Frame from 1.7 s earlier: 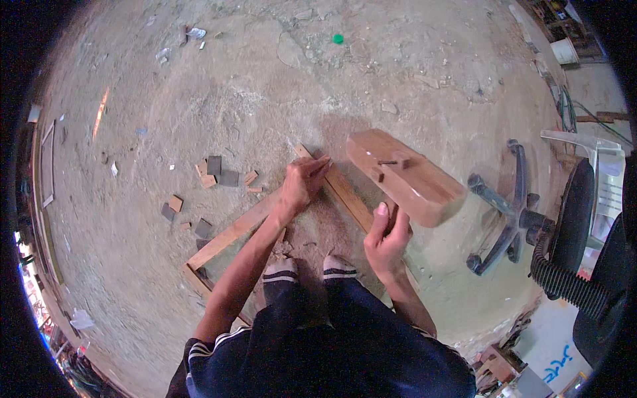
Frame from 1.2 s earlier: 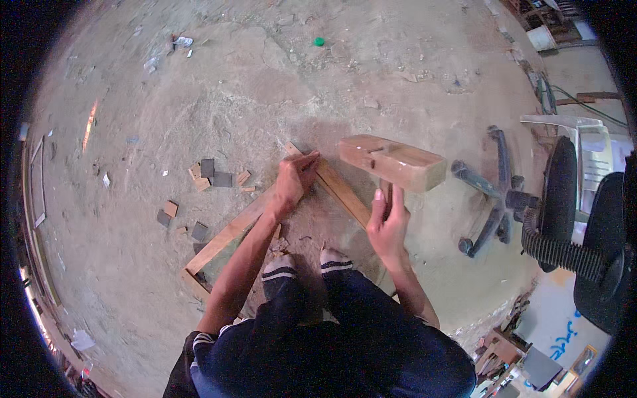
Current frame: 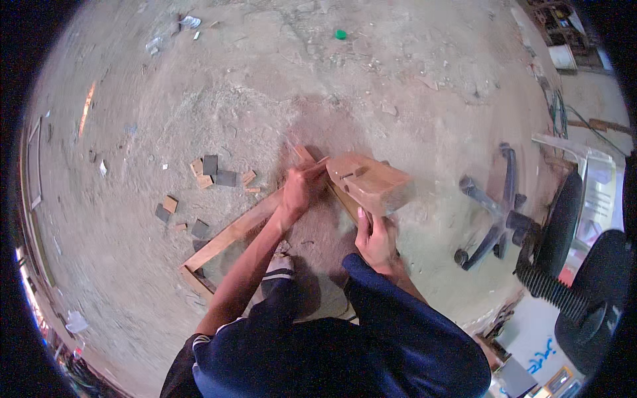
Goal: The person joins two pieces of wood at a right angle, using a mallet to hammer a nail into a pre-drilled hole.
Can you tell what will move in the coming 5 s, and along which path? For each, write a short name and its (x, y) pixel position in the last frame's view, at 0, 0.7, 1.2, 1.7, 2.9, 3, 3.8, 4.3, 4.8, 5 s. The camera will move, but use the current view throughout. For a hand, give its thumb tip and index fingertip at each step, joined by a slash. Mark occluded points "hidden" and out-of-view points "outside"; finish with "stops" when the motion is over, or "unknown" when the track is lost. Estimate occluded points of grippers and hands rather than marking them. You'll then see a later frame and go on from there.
wooden mallet: (368, 184) (400, 195) (396, 200) (401, 207) (401, 204) (379, 196) (383, 193) (405, 199) (378, 195) (405, 204)
right hand: (362, 214)/(369, 202) (384, 218)/(386, 208) (375, 218)/(377, 211) (378, 223)/(380, 213) (380, 223)/(382, 208) (376, 221)/(378, 207) (375, 218)/(378, 211) (384, 224)/(387, 210) (377, 218)/(381, 211) (375, 222)/(380, 214)

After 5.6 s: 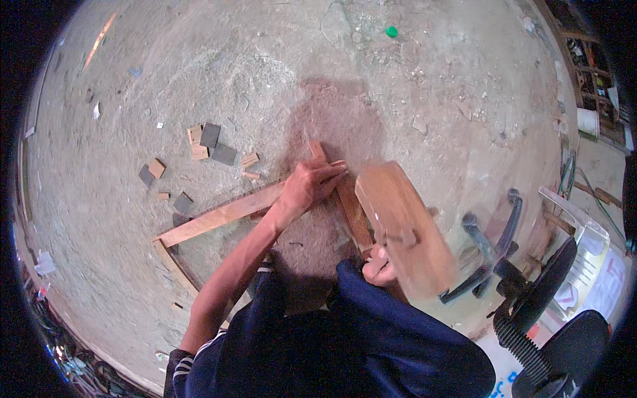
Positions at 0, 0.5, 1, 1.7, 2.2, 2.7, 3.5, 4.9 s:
wooden mallet: (404, 229) (388, 226) (425, 225) (394, 226) (385, 207) (409, 211) (409, 214) (417, 215)
right hand: (371, 239)/(378, 227) (376, 235)/(382, 224) (397, 245)/(393, 237) (381, 244)/(388, 229) (375, 237)/(384, 226) (379, 238)/(384, 227) (386, 238)/(387, 227) (390, 240)/(396, 226)

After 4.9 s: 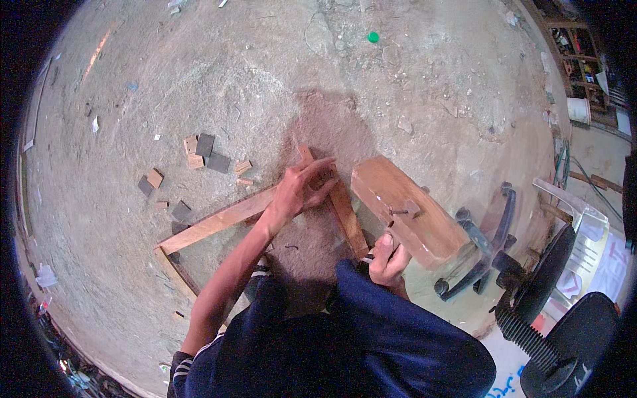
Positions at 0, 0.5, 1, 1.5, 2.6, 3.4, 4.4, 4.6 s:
wooden mallet: (408, 212) (401, 213) (397, 213) stops
metal nail: hidden hidden hidden (308, 154) (307, 176) (307, 171) (321, 183) (322, 183)
left hand: (331, 182)/(333, 162) (326, 184)/(331, 170) (327, 184)/(333, 169) (308, 155)/(313, 158) (290, 171)/(306, 179) (304, 173)/(307, 167) (317, 190)/(322, 181) (319, 191)/(324, 182)

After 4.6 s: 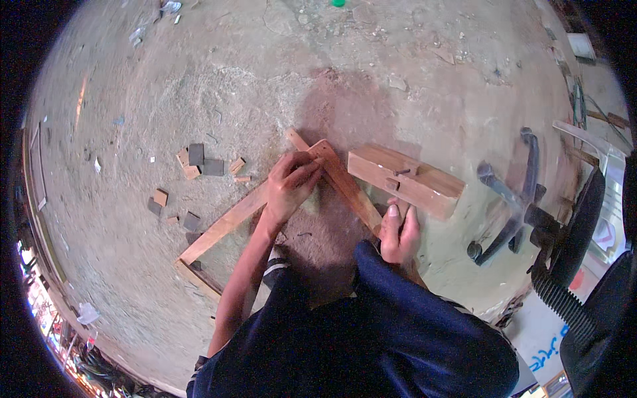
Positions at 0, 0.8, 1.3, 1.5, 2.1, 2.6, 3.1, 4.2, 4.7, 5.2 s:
wooden mallet: (404, 181) (381, 169) (379, 168) (380, 168) (391, 178) (399, 186) (408, 172) (406, 182) (401, 180) (399, 180)
metal nail: (318, 163) (315, 157) (316, 157) (315, 157) (301, 152) (292, 154) (313, 163) (327, 165) stops
left hand: (318, 172)/(320, 162) (316, 162)/(317, 152) (316, 161)/(316, 152) (317, 162)/(317, 152) (299, 157)/(302, 146) (294, 161)/(293, 152) (305, 168)/(306, 162) (322, 180)/(325, 164) (320, 180)/(323, 166) (322, 176)/(323, 162)
right hand: (391, 208)/(392, 200) (341, 193)/(372, 174) (345, 190)/(369, 176) (340, 192)/(367, 173) (358, 197)/(382, 178) (369, 203)/(381, 199) (379, 192)/(392, 181) (385, 204)/(395, 191) (377, 203)/(392, 188) (367, 206)/(389, 190)

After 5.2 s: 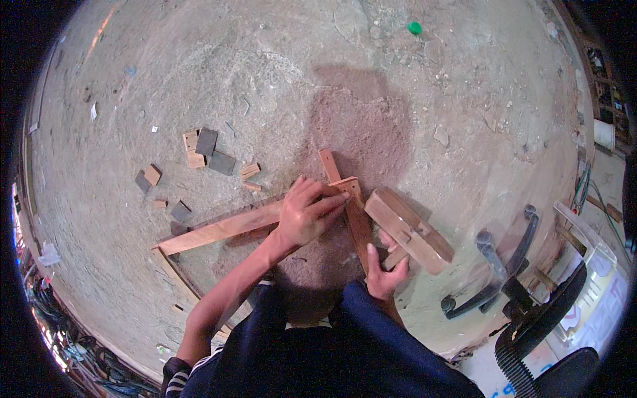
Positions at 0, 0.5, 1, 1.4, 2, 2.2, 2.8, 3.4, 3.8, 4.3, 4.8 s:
wooden mallet: (408, 231) (417, 231) (410, 231) (409, 232) (411, 232) (412, 231) (424, 223) (401, 241) (412, 247) (393, 231) (413, 247)
rectangular wooden frame: (237, 224) (217, 233) (209, 233) (208, 232) (231, 221) stops
loose wooden strip: (329, 165) (338, 191) (346, 213) (345, 221) (344, 227) stops
left hand: (339, 209)/(345, 196) (330, 208)/(342, 156) (335, 199)/(345, 169) (335, 202)/(336, 167) (343, 198)/(349, 187) (338, 197)/(345, 187) (338, 198)/(350, 186) stops
right hand: (370, 247)/(395, 236) (376, 242)/(400, 233) (364, 241)/(386, 231) (364, 241)/(385, 232) (365, 243)/(386, 233) (371, 242)/(394, 233) (382, 234)/(407, 223) (377, 266)/(389, 249) (377, 265)/(386, 250) (374, 259)/(378, 244) (375, 259)/(381, 242)

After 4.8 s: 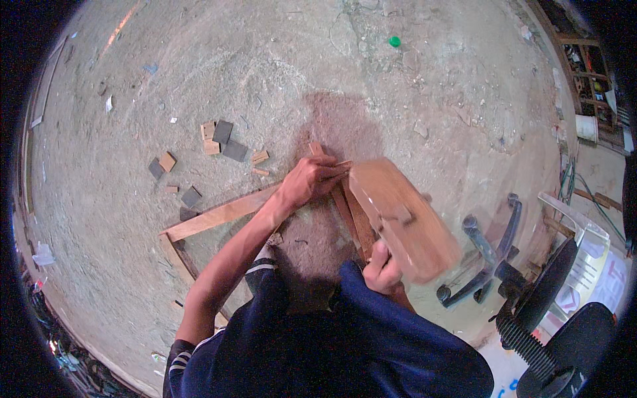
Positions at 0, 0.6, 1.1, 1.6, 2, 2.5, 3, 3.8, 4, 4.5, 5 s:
wooden mallet: (403, 219) (383, 207) (408, 226) (395, 234) (390, 234) (382, 208) (411, 219) (388, 218) (384, 205) (388, 209) (392, 198)
left hand: (334, 181)/(346, 169) (335, 181)/(347, 167) (333, 180)/(346, 169) (331, 180)/(347, 166) (336, 180)/(350, 165) (337, 173)/(342, 161) (341, 172)/(343, 163) (334, 170)/(346, 157) (337, 176)/(351, 158) (342, 168)/(335, 150) (338, 169)/(335, 141)
right hand: (371, 232)/(374, 217) (363, 235)/(368, 222) (376, 239)/(383, 221) (366, 240)/(368, 228) (367, 238)/(368, 227) (366, 236)/(373, 221) (387, 240)/(396, 230) (364, 235)/(362, 221) (366, 233)/(365, 220) (365, 216)/(365, 204) (367, 210)/(366, 198)

